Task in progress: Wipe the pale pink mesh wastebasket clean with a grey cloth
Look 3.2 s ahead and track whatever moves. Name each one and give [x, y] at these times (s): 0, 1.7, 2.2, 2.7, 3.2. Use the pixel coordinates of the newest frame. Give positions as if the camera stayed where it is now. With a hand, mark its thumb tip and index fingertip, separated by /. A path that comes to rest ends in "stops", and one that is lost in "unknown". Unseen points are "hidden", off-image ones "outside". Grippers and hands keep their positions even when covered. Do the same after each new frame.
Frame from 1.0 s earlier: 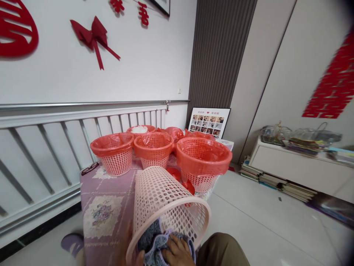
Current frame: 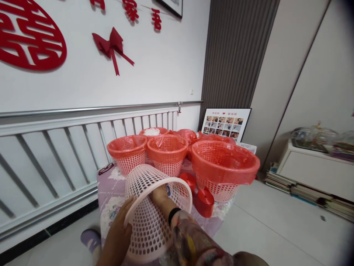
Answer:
pale pink mesh wastebasket: [155, 208] [161, 205] stops
grey cloth with purple trim: hidden [167, 193] [167, 238] [166, 213] [165, 194]
left hand: [126, 223]/[132, 199] [139, 211]/[151, 190] stops

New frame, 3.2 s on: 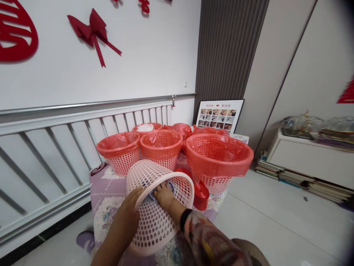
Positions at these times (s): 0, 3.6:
pale pink mesh wastebasket: [157, 203] [163, 219]
grey cloth with purple trim: [160, 191] [165, 219]
left hand: [131, 213]/[143, 190] [138, 229]/[153, 203]
right hand: [157, 199]/[154, 198] [161, 229]/[156, 224]

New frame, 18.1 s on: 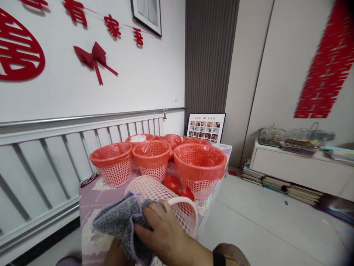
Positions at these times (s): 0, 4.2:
grey cloth with purple trim: [126, 224] [150, 190]
right hand: [139, 228]/[135, 225] [159, 199]/[153, 192]

